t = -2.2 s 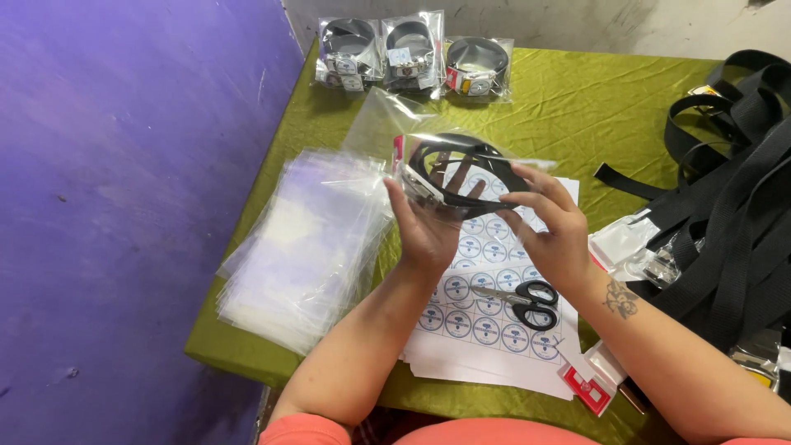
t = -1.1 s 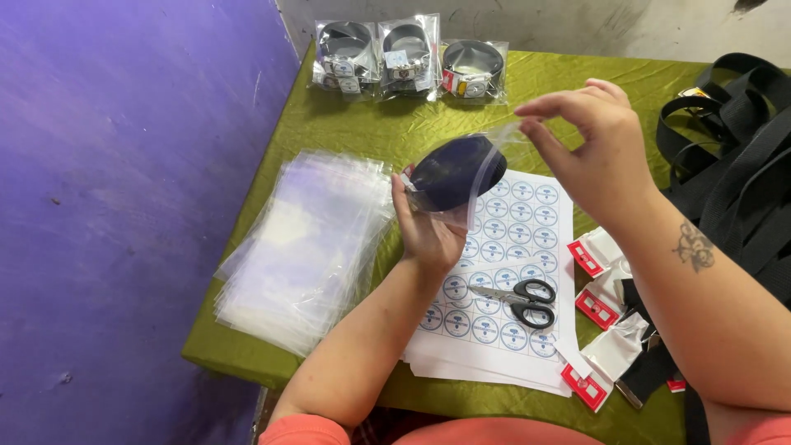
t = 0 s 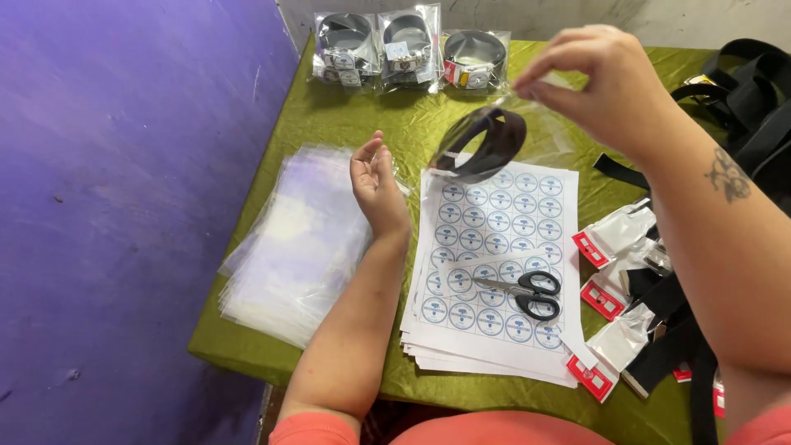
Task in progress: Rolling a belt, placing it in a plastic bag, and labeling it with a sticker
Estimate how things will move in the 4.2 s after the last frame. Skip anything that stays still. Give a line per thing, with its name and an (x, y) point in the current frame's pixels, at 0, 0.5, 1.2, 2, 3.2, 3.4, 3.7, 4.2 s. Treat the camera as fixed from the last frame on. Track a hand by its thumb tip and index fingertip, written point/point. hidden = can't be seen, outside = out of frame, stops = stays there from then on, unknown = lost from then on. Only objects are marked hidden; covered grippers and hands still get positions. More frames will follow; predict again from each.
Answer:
coiled black belt in clear plastic bag: (484, 142) (529, 169) (497, 160) (497, 177) (487, 173) (488, 172) (487, 166) (487, 166)
black-handled scissors: (519, 290) (519, 290) (519, 290) (519, 290) (519, 290) (519, 290) (522, 289) (566, 249)
strip of round blue logo stickers: (487, 274) (487, 274) (487, 274) (487, 274) (487, 274) (487, 274) (498, 268) (516, 241)
left hand: (383, 153)/(379, 144) (448, 174)/(442, 171) (423, 181)/(422, 176) (446, 178)/(432, 158) (441, 201)/(437, 166) (450, 198)/(444, 170) (490, 269)/(481, 251) (513, 239)/(511, 234)
right hand: (513, 92)/(515, 90) (662, 174)/(677, 158) (582, 154)/(600, 134) (602, 190)/(577, 165) (591, 189)/(611, 154) (598, 194)/(617, 158) (538, 312)/(539, 289) (581, 268)/(566, 253)

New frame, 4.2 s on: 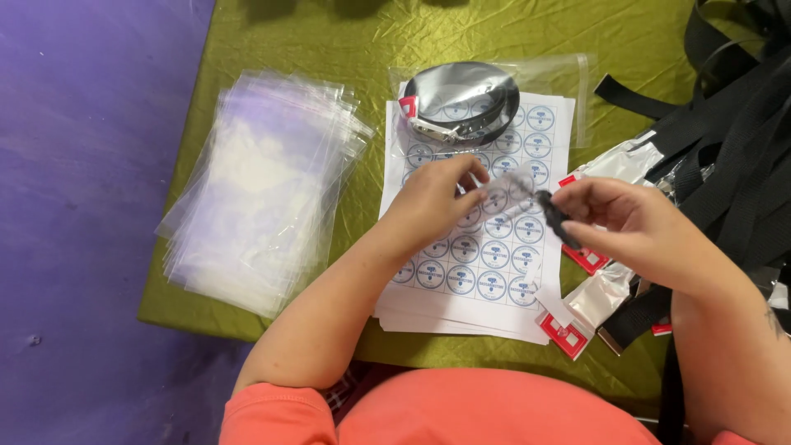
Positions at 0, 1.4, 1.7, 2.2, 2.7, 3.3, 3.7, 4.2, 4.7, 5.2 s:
black-handled scissors: (546, 208) (535, 213) (521, 227) (530, 220) (533, 218) (533, 219) (530, 220) (527, 217) stops
strip of round blue logo stickers: (488, 200) (449, 150) (454, 155) (478, 173) (484, 177) (485, 177) (484, 176) stops
left hand: (488, 194)/(486, 188) (476, 152)/(484, 158) (477, 162)/(472, 143) (502, 182)/(512, 197) (510, 188)/(517, 202) (511, 188)/(509, 217) (509, 187)/(515, 198) (508, 183)/(514, 197) (506, 184)/(511, 198) (505, 184)/(506, 184)
right hand: (562, 229)/(548, 210) (513, 238)/(511, 225) (525, 252)/(494, 245) (535, 236)/(494, 225) (537, 235)/(496, 227) (537, 237)/(498, 228) (532, 241)/(501, 234) (527, 236)/(501, 235) (519, 235)/(507, 247) (513, 237)/(509, 248)

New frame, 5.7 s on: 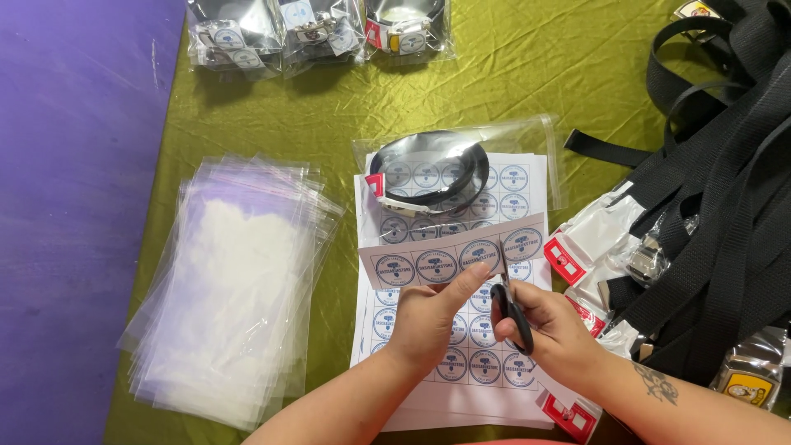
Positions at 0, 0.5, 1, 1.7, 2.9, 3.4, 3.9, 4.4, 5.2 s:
black-handled scissors: (507, 288) (508, 287) (510, 284) (511, 282) (502, 286) (513, 284) (619, 242) (613, 240) (572, 254)
strip of round blue logo stickers: (457, 258) (459, 261) (460, 263) (463, 263) (453, 270) (409, 261) (395, 255) stops
single round blue logo sticker: hidden hidden hidden (530, 247) (516, 252) (522, 253) (521, 258) (511, 267) (514, 263)
left hand: (484, 270)/(490, 276) (486, 268)/(483, 289) (492, 272)/(458, 307) (495, 272)/(466, 306) (472, 256)/(483, 288) (451, 244)/(462, 229) (530, 306)/(531, 262) (504, 293)/(502, 285) (485, 251)/(487, 259)
right hand: (500, 324)/(498, 326) (500, 321)/(498, 324) (503, 320)/(499, 322) (501, 312)/(501, 319) (490, 311)/(495, 320) (502, 313)/(498, 313) (606, 259)/(566, 257) (597, 257)/(562, 257) (521, 270)/(532, 262)

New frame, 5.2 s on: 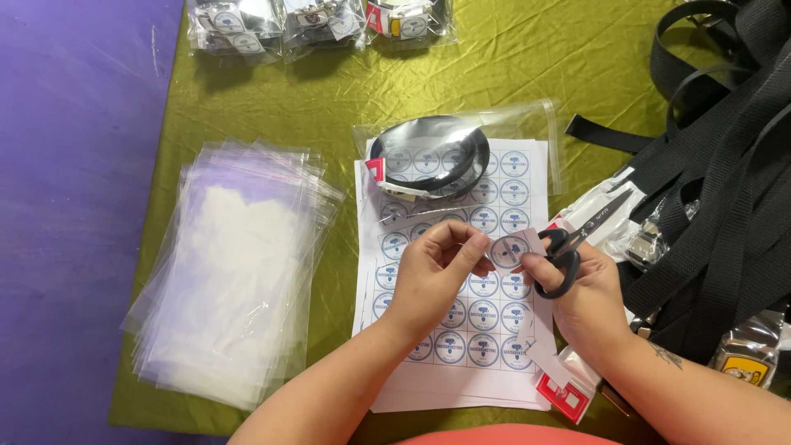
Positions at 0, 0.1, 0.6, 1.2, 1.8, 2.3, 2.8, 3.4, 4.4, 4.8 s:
black-handled scissors: (571, 241) (572, 241) (508, 281) (496, 297) (497, 296) (497, 296) (497, 292) (496, 288) stops
single round blue logo sticker: (513, 251) (515, 249) (446, 219) (462, 246) (468, 250) (470, 252) (466, 249) (464, 249) (459, 254) (463, 257)
left hand: (484, 237)/(487, 246) (509, 261)/(498, 238) (451, 225)/(444, 223) (468, 245)/(445, 257) (475, 250)/(461, 255) (478, 252)/(459, 260) (476, 247)/(454, 262) (473, 247)/(453, 260) (473, 247)/(460, 251) (476, 249)/(460, 256)
right hand: (521, 257)/(531, 250) (519, 258)/(527, 253) (503, 320)/(490, 306) (500, 331)/(476, 309) (500, 330)/(478, 310) (502, 330)/(478, 310) (497, 328)/(486, 317) (487, 323)/(488, 320) stops

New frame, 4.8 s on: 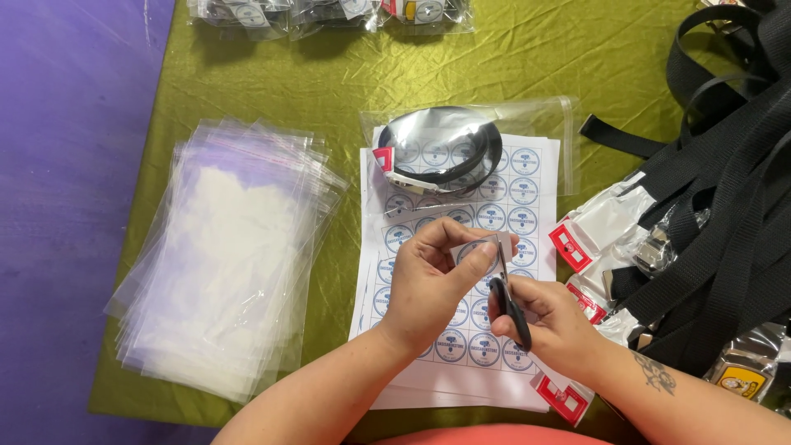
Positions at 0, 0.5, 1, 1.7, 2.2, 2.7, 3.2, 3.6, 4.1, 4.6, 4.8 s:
black-handled scissors: (504, 284) (508, 285) (507, 280) (565, 235) (564, 256) (542, 256) (488, 306) (474, 310) stops
single round blue logo sticker: (477, 255) (482, 259) (480, 255) (499, 270) (464, 225) (445, 195) (468, 199) (519, 247) (632, 166) (564, 131) (549, 138)
left hand: (491, 247)/(473, 253) (497, 252)/(482, 256) (495, 248)/(475, 254) (515, 263)/(498, 268) (472, 218)/(468, 216) (427, 197)/(430, 190) (449, 202)/(449, 195) (502, 244)/(501, 240) (424, 198)/(413, 163) (418, 213)/(390, 152) (409, 213)/(389, 151)
right hand: (491, 323)/(495, 319) (495, 321)/(497, 320) (491, 310)/(498, 315) (524, 266)/(527, 245) (550, 293)/(549, 285) (525, 285)/(526, 295) (510, 324)/(521, 309) (544, 249)/(539, 246) (659, 165)/(663, 176) (583, 124)/(580, 132) (572, 133)/(568, 138)

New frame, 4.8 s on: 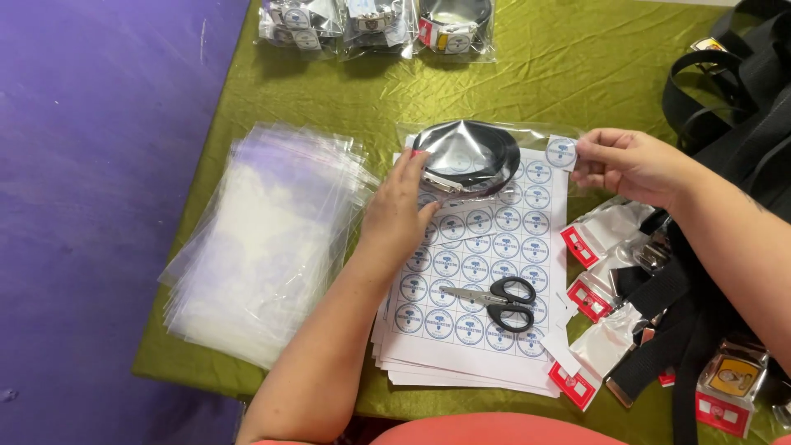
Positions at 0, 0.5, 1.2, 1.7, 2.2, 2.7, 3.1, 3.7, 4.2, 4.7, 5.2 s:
coiled black belt in clear plastic bag: (466, 158) (469, 164) (471, 163) (473, 163) (471, 164) (475, 165) (476, 165) stops
single round blue logo sticker: (561, 152) (522, 191) (508, 200) (499, 203) (499, 207) (493, 203) (486, 208) (483, 212) (491, 215) (481, 208) (481, 208)
left hand: (437, 208)/(423, 153) (435, 213)/(429, 153) (443, 211)/(443, 158) (438, 207)/(441, 157) (471, 224)/(490, 177) (487, 224)/(497, 178) (484, 220)/(498, 178) (476, 213)/(492, 174) (478, 214)/(493, 175) (448, 214)/(446, 143) (457, 214)/(457, 149)
right hand: (582, 148)/(578, 153) (531, 184)/(530, 188) (524, 199)/(521, 197) (517, 200)/(516, 199) (518, 205)/(509, 207) (508, 202)/(495, 209) (494, 211)/(485, 205) (496, 207)/(490, 206) (518, 224)/(510, 213) (503, 214)/(495, 204) (498, 209)/(496, 198)

